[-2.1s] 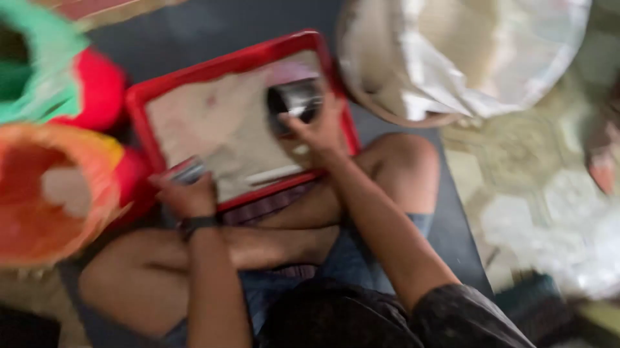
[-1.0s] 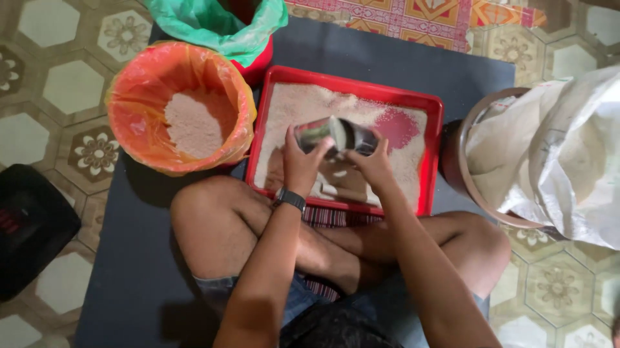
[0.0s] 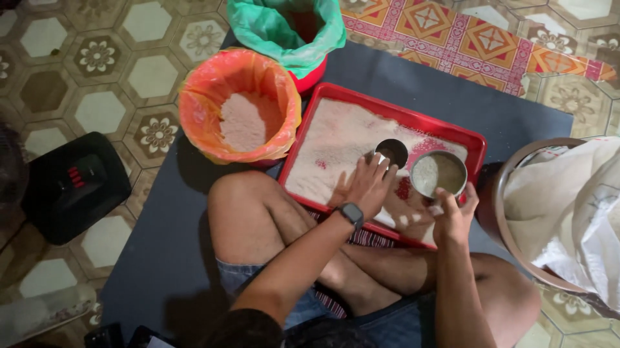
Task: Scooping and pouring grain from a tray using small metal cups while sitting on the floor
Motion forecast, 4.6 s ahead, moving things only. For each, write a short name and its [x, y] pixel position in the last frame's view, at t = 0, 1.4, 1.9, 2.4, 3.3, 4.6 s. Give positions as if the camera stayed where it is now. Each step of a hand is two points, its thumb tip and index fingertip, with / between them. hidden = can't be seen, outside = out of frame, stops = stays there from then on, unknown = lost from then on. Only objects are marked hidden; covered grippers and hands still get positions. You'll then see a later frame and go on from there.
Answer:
large metal cup: [439, 179] [446, 146] [450, 144] [439, 134] [433, 133] [392, 204]
small metal cup: [390, 155] [394, 184] stops
white plastic tube: [387, 221] [387, 221] [385, 206] [364, 182] [348, 167] [355, 172]
left hand: [383, 183]/[393, 168] [371, 215]/[375, 210] [369, 210]/[375, 200] [351, 195]/[352, 184] [344, 188]/[341, 173] [362, 194]/[351, 188]
right hand: [438, 183]/[469, 181] [418, 165]/[477, 132] [426, 167]/[477, 131] [416, 163]/[465, 121] [412, 164]/[455, 117] [360, 215]/[405, 193]

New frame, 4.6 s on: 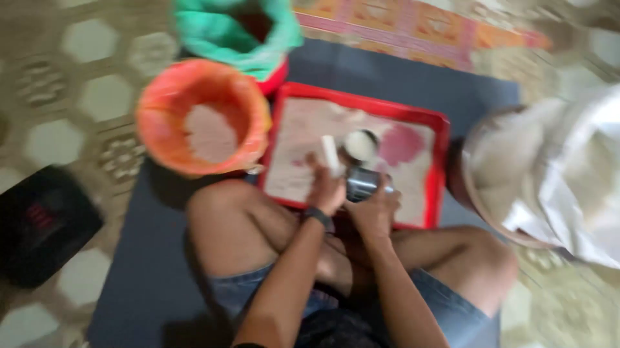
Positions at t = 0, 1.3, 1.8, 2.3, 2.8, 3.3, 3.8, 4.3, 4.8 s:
large metal cup: [367, 185] [401, 181] [407, 181] [407, 170] [430, 151] [425, 147] [418, 135] [417, 129] [409, 127]
white plastic tube: [330, 157] [347, 136] [342, 141] [314, 146] [339, 159] [333, 157] [321, 155] [319, 154] [315, 155]
left hand: [338, 178]/[327, 173] [359, 154]/[350, 154] [347, 152]/[347, 161] [319, 171]/[310, 164] [329, 178]/[329, 169] [337, 176]/[332, 173] [336, 166]/[328, 168] [332, 164]/[327, 168] [331, 164]/[326, 174]
right hand: [337, 197]/[380, 173] [402, 186]/[419, 189] [408, 182]/[417, 184] [401, 178]/[440, 175] [408, 168]/[468, 148] [401, 168]/[457, 135] [393, 165]/[445, 122] [395, 158]/[441, 117] [389, 158]/[430, 115]

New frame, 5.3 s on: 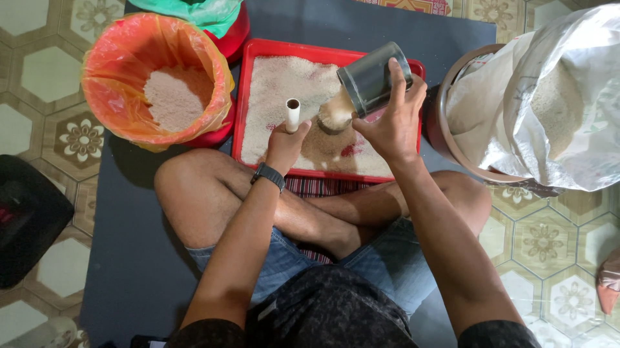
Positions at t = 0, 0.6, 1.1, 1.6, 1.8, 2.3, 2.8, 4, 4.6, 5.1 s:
large metal cup: [375, 79] [373, 80] [384, 89] [376, 134] [378, 141] [376, 141] [378, 141] stops
small metal cup: [334, 116] [334, 116] [334, 116] [334, 116] [334, 116] [334, 116] [334, 116] [334, 116] [334, 116] [343, 99]
white plastic tube: [292, 115] [291, 116] [287, 114] [296, 99] [302, 104] [314, 103] [340, 128] [324, 166] [327, 157] [327, 157]
left hand: [308, 124]/[304, 134] [305, 128]/[302, 136] [306, 127]/[295, 131] [302, 125]/[288, 106] [304, 132]/[295, 110] [315, 131]/[306, 105] [324, 148]/[328, 124] [306, 170]/[309, 162] [327, 146]/[308, 129] [340, 131]/[321, 96]
right hand: [359, 118]/[393, 61] [359, 117]/[389, 64] [369, 130]/[391, 77] [364, 143]/[405, 116] [356, 147]/[393, 125] [356, 149]/[392, 126] [363, 153]/[392, 127] stops

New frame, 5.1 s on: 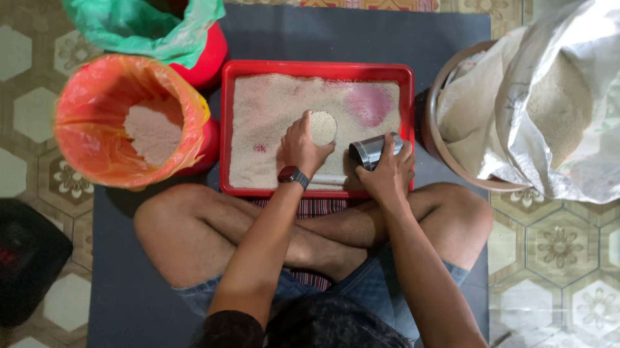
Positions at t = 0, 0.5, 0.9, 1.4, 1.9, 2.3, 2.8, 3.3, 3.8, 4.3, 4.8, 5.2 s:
large metal cup: [375, 151] [374, 149] [375, 150] [376, 150] [376, 151] [377, 152] [379, 152] [379, 152] [377, 151] [384, 144] [376, 141] [328, 146]
small metal cup: [321, 129] [275, 105] [176, 86] [142, 79] [131, 80] [129, 83] [116, 87] [113, 89] [149, 101] [273, 141] [267, 144] [290, 145]
left hand: [333, 145]/[309, 111] [304, 119]/[247, 77] [188, 85]/[104, 53] [106, 78]/[96, 57] [84, 80]/[101, 59] [75, 81]/[97, 68] [56, 88]/[87, 70] [59, 91]/[87, 73] [123, 100]/[115, 82] [271, 126]/[245, 130] [286, 155]/[244, 134] [306, 155]/[270, 135]
right hand: [360, 169]/[388, 137] [361, 167]/[389, 135] [361, 168]/[390, 135] [362, 167]/[392, 135] [362, 167]/[393, 135] [361, 167]/[394, 135] [362, 167]/[395, 136] [362, 167]/[396, 136] [358, 169]/[395, 133] [364, 157]/[403, 133] [353, 156]/[391, 129] [307, 166]/[342, 132]

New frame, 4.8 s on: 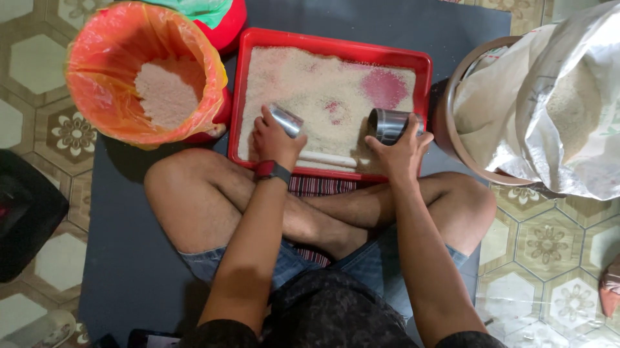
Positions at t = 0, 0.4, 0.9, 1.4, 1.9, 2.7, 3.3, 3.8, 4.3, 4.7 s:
large metal cup: [393, 127] [345, 127] [396, 98] [327, 115] [359, 130] [423, 75] [417, 61] [415, 56] [415, 54] [419, 52]
small metal cup: [283, 121] [304, 124] [280, 124] [286, 121] [339, 102] [379, 95] [363, 97] stops
left hand: [302, 133]/[261, 108] [321, 135]/[286, 113] [304, 129]/[259, 115] [303, 124]/[259, 119] [306, 96]/[300, 88] [343, 136]/[353, 108] [338, 143]/[357, 112] [337, 146]/[357, 112] stops
right hand: [368, 140]/[410, 116] [323, 146]/[361, 114] [386, 108]/[421, 91] [314, 143]/[339, 101] [370, 133]/[372, 135] [411, 97]/[463, 61] [392, 89]/[449, 42] [391, 87]/[444, 35] [393, 89]/[443, 33] [396, 89]/[445, 32]

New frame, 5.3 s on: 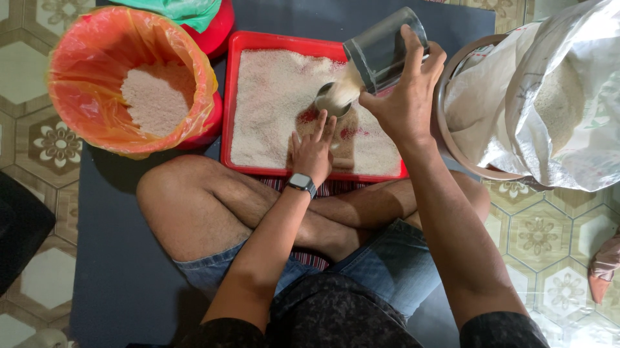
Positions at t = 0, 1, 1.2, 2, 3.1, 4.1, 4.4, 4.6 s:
large metal cup: [386, 51] [382, 100] [371, 117] [341, 139] [372, 78] [376, 71] [374, 69] [372, 67]
white plastic tube: [338, 162] [338, 162] [338, 162] [338, 162] [338, 162] [328, 166] [327, 162] [324, 157]
left hand: [317, 152]/[334, 116] [277, 108]/[259, 91] [286, 115]/[267, 103] [326, 135]/[326, 133] [320, 163]/[314, 157] [316, 167]/[316, 159] [314, 165]/[316, 160] [315, 163]/[311, 155]
right hand: [368, 92]/[406, 30] [377, 132]/[385, 80] [354, 144]/[377, 102] [321, 153]/[358, 125] [350, 106]/[394, 60] [356, 105]/[393, 51] [354, 105]/[391, 48] [353, 104]/[388, 48]

